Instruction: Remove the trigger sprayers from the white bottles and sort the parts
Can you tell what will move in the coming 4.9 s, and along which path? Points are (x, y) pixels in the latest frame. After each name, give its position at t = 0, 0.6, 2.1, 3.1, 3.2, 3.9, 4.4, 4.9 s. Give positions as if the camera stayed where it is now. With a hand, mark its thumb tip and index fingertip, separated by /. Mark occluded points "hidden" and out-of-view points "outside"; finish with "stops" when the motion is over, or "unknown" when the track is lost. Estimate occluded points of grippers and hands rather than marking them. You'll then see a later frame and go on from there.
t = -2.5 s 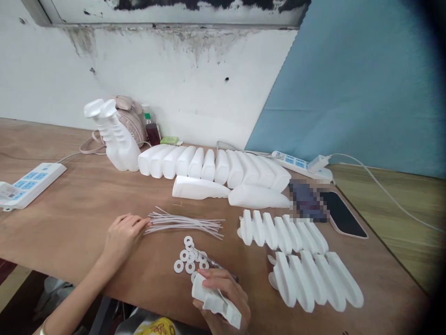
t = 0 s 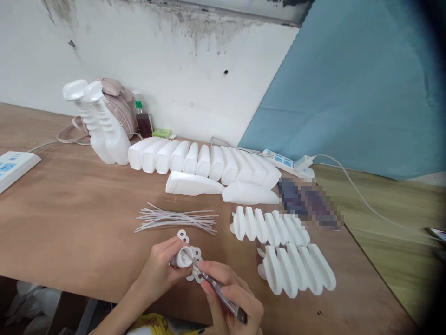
white trigger sprayer head: (184, 259) (192, 279) (186, 273) (184, 269) (185, 269) (186, 258) (190, 245) (235, 247)
clear-handled screwdriver: (222, 293) (233, 264) (235, 261) (233, 248) (233, 249) (224, 256) (238, 260) (271, 283)
left hand: (189, 260)/(190, 260) (192, 278)/(189, 281) (181, 277)/(186, 271) (182, 275)/(182, 267) (182, 276)/(181, 268) (179, 260)/(180, 254) (186, 250)/(188, 241) (240, 246)/(231, 240)
right hand: (214, 287)/(229, 298) (225, 266)/(239, 265) (231, 261)/(245, 262) (229, 246)/(241, 245) (229, 247)/(242, 246) (218, 257)/(227, 255) (232, 258)/(243, 257) (260, 279)/(255, 287)

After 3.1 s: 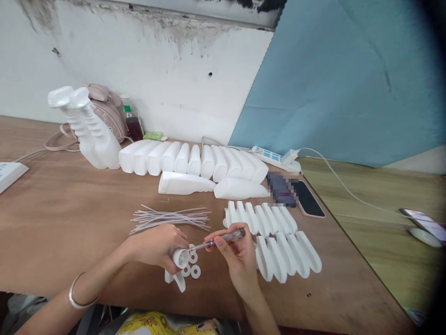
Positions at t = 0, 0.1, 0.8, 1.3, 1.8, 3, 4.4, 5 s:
white trigger sprayer head: (178, 264) (179, 265) (182, 255) (186, 242) (237, 242) (254, 253) (251, 260) (251, 260)
clear-handled screwdriver: (222, 239) (222, 239) (214, 248) (227, 250) (256, 267) (265, 270) (196, 246) (196, 248)
white plastic bottle: (104, 146) (104, 146) (104, 146) (104, 146) (104, 146) (104, 146) (103, 143) (91, 197)
white trigger sprayer head: (79, 98) (79, 98) (79, 98) (79, 98) (79, 98) (79, 98) (78, 98) (35, 154)
left hand: (177, 270)/(175, 262) (177, 271)/(175, 263) (174, 257)/(174, 251) (180, 247)/(182, 238) (228, 236)/(221, 232) (194, 229)/(198, 231) (118, 157)/(109, 171) (99, 220)/(86, 231)
right hand: (218, 237)/(230, 236) (218, 238)/(231, 237) (209, 249)/(218, 247) (223, 249)/(233, 247) (248, 265)/(245, 274) (252, 262)/(261, 268) (201, 250)/(198, 244) (201, 256)/(208, 268)

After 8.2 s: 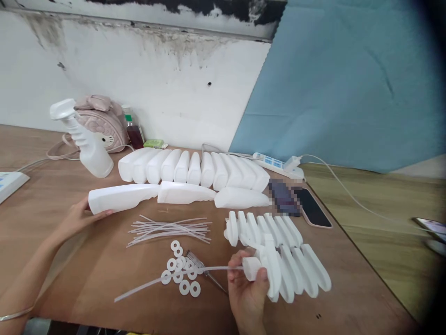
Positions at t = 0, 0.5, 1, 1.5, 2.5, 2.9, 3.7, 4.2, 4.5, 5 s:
clear-handled screwdriver: (199, 264) (199, 264) (199, 264) (199, 264) (199, 264) (199, 264) (199, 264) (215, 277) (212, 274) (210, 274)
white trigger sprayer head: (267, 266) (262, 268) hidden hidden (214, 253) (215, 266) (246, 278) (243, 271) (241, 269) (243, 273)
thin translucent dip tube: (171, 276) (167, 266) (106, 301) outside (140, 227) hidden hidden hidden hidden hidden
left hand: (112, 209)/(106, 196) (103, 218)/(99, 197) (188, 279)/(198, 275) (176, 284)/(193, 282) (189, 248)/(199, 244) (195, 261)/(207, 260) (224, 262)/(237, 262) (210, 263)/(212, 262) (206, 269)/(205, 263) (200, 263)/(200, 262)
right hand: (261, 267)/(244, 256) (249, 268)/(240, 256) unknown

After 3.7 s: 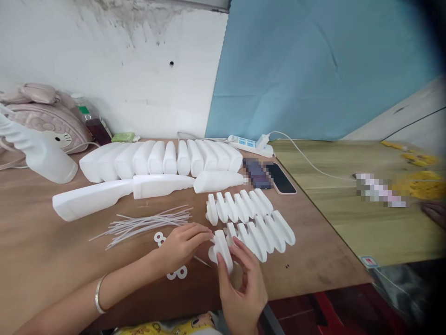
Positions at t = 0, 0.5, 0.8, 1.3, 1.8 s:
clear-handled screwdriver: (201, 261) (195, 258) (193, 256) (192, 256) (167, 252)
left hand: (202, 242)/(213, 239) (191, 246)/(192, 245) (187, 253)/(187, 248) (183, 249)/(182, 248) (143, 250)/(149, 235)
right hand: (223, 259)/(234, 247) (220, 245)/(221, 236) (219, 244)/(220, 236) (214, 249)/(214, 243) (174, 257)/(169, 253)

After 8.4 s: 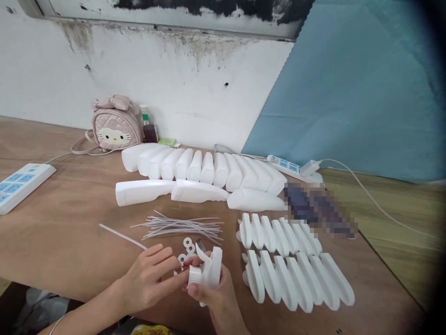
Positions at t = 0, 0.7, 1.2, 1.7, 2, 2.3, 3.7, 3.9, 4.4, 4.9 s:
clear-handled screwdriver: (201, 247) (201, 247) (201, 247) (201, 247) (201, 247) (201, 247) (227, 299) (232, 279) (232, 272) (224, 263)
white trigger sprayer head: (209, 270) (208, 284) (258, 297) (239, 285) (233, 272) (193, 260) (192, 269) (190, 272) (189, 284) (189, 267)
thin translucent dip tube: (132, 242) (144, 244) (126, 251) (169, 222) hidden hidden hidden hidden hidden hidden
left hand: (180, 277)/(190, 273) (185, 299)/(183, 301) (168, 280)/(199, 259) (213, 223)/(210, 224) (209, 246)/(220, 234) (195, 265)/(203, 251) (196, 272)/(196, 273) (198, 274)/(193, 278) (190, 288)/(187, 291) (180, 258)/(185, 261)
right hand: (192, 292)/(195, 266) (192, 310)/(203, 293) (239, 312)/(241, 296) (241, 287)/(230, 272) (224, 282)/(226, 263) (210, 283)/(210, 261) (209, 289)/(221, 287) (216, 276)/(227, 274) (225, 266)/(233, 266) (220, 263)/(225, 261)

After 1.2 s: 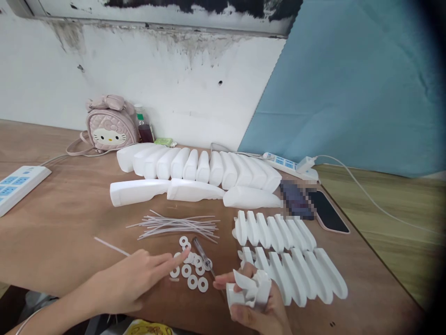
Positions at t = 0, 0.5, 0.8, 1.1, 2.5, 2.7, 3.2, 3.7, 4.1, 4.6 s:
clear-handled screwdriver: (202, 253) (202, 253) (202, 253) (202, 253) (219, 294) (224, 275) (224, 269) (218, 259) (226, 269) (213, 254)
white trigger sprayer head: (249, 291) (231, 281) (225, 268) (186, 257) (186, 266) (184, 269) (183, 281) (184, 265) (183, 248) (175, 238)
thin translucent dip tube: (118, 250) (164, 221) hidden hidden hidden hidden hidden hidden hidden hidden
left hand: (162, 278)/(192, 256) (208, 221)/(205, 222) (202, 243)/(213, 231) (187, 262)/(197, 248) (191, 270)/(191, 270) (192, 271)/(187, 275) (184, 285)/(181, 288) (175, 256)/(180, 259) (170, 243)/(176, 244) (175, 220)/(179, 221)
right hand: (230, 307)/(233, 292) (232, 283)/(223, 268) (216, 278)/(220, 260) (202, 280)/(203, 258) (202, 286)/(212, 283) (208, 273)/(219, 270) (217, 262)/(225, 262) (213, 260)/(218, 257) (216, 270)/(223, 263) (209, 256)/(214, 257)

